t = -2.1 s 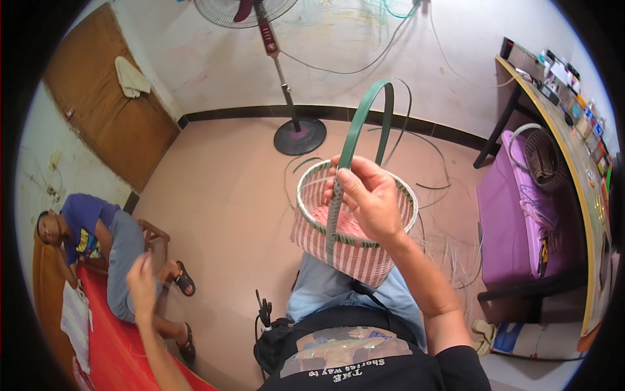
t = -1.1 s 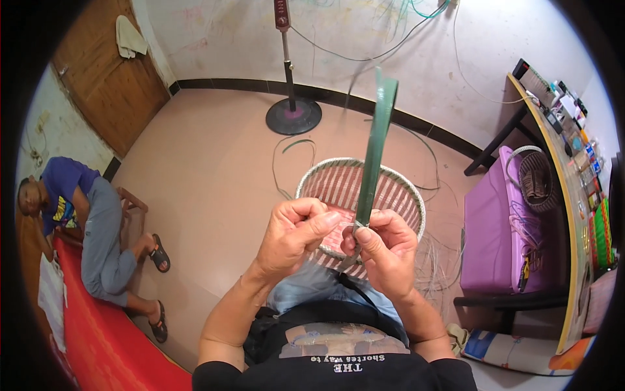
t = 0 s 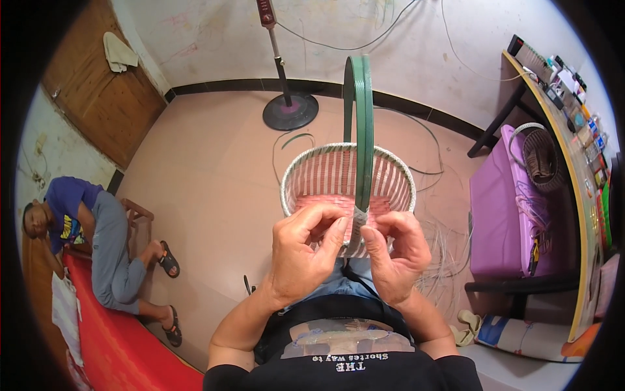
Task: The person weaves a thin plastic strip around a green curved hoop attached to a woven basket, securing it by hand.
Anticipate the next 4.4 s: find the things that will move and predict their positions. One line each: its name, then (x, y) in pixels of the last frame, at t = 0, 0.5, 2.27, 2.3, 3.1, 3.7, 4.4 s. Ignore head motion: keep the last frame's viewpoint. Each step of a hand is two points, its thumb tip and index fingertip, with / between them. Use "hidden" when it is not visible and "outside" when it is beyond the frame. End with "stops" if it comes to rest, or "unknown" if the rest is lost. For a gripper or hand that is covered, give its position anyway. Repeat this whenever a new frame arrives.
thin pale plastic weaving strip: (353, 217) (343, 236) (356, 230) (356, 231) (366, 238) (393, 190) (453, 155)
left hand: (342, 223)/(344, 218) (332, 233)/(331, 215) (362, 216)/(349, 226) (363, 216)/(349, 226) (366, 206)/(368, 215) (370, 216)/(362, 224) (352, 208)/(352, 216)
right hand: (368, 227)/(379, 218) (347, 241)/(330, 250) (327, 246)/(322, 236) (327, 247)/(322, 236) (372, 246)/(368, 269) (392, 176)/(396, 193) (546, 126)/(548, 139)

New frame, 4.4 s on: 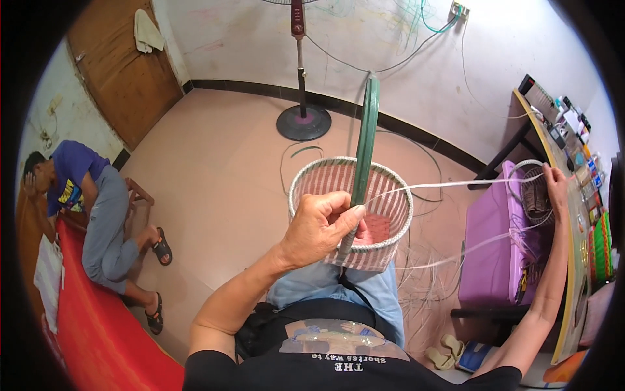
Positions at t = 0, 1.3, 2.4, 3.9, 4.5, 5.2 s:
thin pale plastic weaving strip: (454, 183) (331, 167) (327, 174) (329, 192) (326, 204) (327, 215)
left hand: (363, 212)/(362, 220) (361, 213)/(362, 190) (371, 217)/(358, 177) (369, 211)/(362, 182) (366, 202)/(364, 176) (364, 210)/(363, 189)
right hand: (544, 162)/(544, 174) (376, 169)/(372, 159) (370, 175)/(378, 154) (385, 194)/(398, 164) (372, 197)/(400, 161) (372, 200)/(368, 153)

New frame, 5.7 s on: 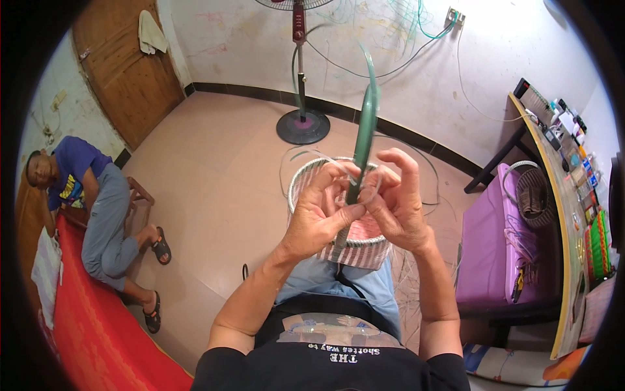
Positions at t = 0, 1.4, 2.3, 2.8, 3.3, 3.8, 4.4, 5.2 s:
thin pale plastic weaving strip: (342, 174) (359, 216) (393, 232) (364, 219) (357, 221) (355, 219) (352, 218) (350, 226)
left hand: (364, 208)/(361, 168) (362, 197)/(345, 157) (360, 201)/(341, 152) (354, 211)/(355, 188) (348, 208)/(347, 193) (349, 213)/(353, 202) (343, 202)/(347, 203) (341, 194)/(340, 204)
right hand: (366, 194)/(380, 153) (370, 226)/(371, 208) (456, 319)/(458, 321) (377, 219)/(373, 216) (363, 231)/(366, 233) (363, 229)/(358, 230) (358, 234)/(366, 242) (353, 240)/(365, 252)

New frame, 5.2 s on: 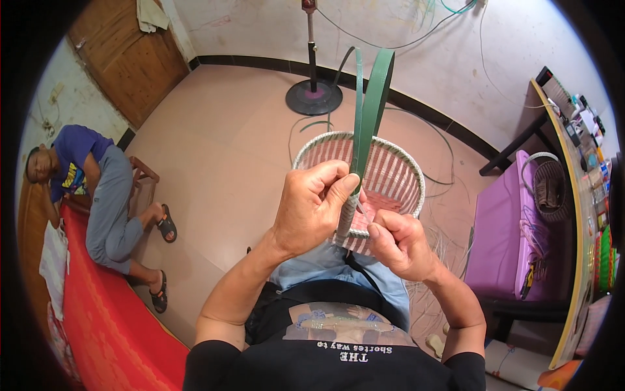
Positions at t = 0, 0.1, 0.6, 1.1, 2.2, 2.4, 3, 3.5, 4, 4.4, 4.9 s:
pink and white woven basket with green handle: (357, 193) (357, 192) (357, 193) (354, 194) (336, 204) (341, 202) (346, 200) (341, 204) (346, 201) stops
thin pale plastic weaving strip: (365, 213) (364, 212) (360, 201) (356, 199) (347, 186) (349, 211) (390, 163) (426, 183) (396, 180) (355, 189) (354, 190)
left hand: (357, 178)/(355, 189) (355, 177)/(352, 188) (357, 182)/(346, 190) (356, 183)/(352, 190) (354, 193)/(367, 186) (352, 188)/(364, 197) (347, 185)/(365, 193) (339, 178)/(355, 187) (340, 172)/(355, 176) stops
right hand: (369, 230)/(381, 244) (368, 228)/(377, 241) (362, 208)/(369, 215) (358, 203)/(365, 214) (346, 150)/(337, 181) (391, 120)/(385, 150) (382, 127)/(368, 138) (497, 230)/(499, 238) (480, 215)/(480, 211) (359, 191)/(360, 179) (362, 194)/(364, 187)

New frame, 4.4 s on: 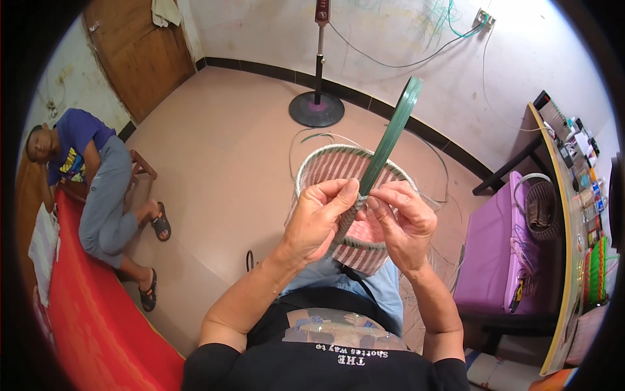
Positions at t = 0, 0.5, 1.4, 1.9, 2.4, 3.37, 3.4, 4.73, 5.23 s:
thin pale plastic weaving strip: (365, 198) (364, 199) (380, 208) (381, 216) (382, 195) (364, 177) (363, 176) (340, 189) (316, 165)
left hand: (350, 184)/(366, 188) (350, 184)/(366, 189) (356, 209)/(369, 199) (350, 190)/(367, 201) (337, 175)/(351, 176) (354, 182)/(354, 172) (351, 181)/(352, 174) (336, 182)/(341, 180) (263, 135)/(263, 148)
right hand: (369, 201)/(371, 189) (371, 204)/(374, 197) (393, 213)/(384, 212) (397, 228)/(390, 227) (397, 223)/(393, 217) (382, 201)/(368, 197) (380, 200)/(366, 196) (378, 160)/(361, 154) (388, 158)/(370, 158)

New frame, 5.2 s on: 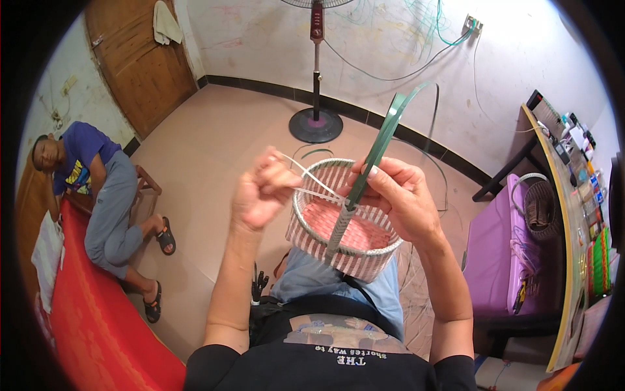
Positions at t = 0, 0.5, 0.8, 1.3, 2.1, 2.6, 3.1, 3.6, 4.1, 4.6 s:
pink and white woven basket with green handle: (346, 220) (359, 213) (369, 207) (377, 208) (372, 210) (360, 210) (351, 210) (345, 207) (346, 208) (352, 210)
thin pale plastic weaving strip: (311, 177) (238, 218) (235, 219) (309, 203) (352, 210) (343, 222) (365, 218) (359, 217) stops
left hand: (262, 150)/(262, 163) (128, 239)/(127, 242) (116, 291)/(114, 297) (110, 302)/(107, 308) (334, 200)/(329, 203) (312, 210)/(313, 193) (362, 220)/(356, 224) (348, 207)/(343, 219) (346, 203)/(347, 217) (345, 198)/(349, 210)
right hand: (373, 167)/(358, 167) (391, 159)/(376, 160) (401, 147)/(387, 147) (406, 151)/(390, 156) (395, 172)/(380, 178) (388, 177)/(377, 178) (380, 201)/(372, 188) (374, 203)/(373, 193) (365, 218)/(368, 211) (370, 215)/(370, 211)

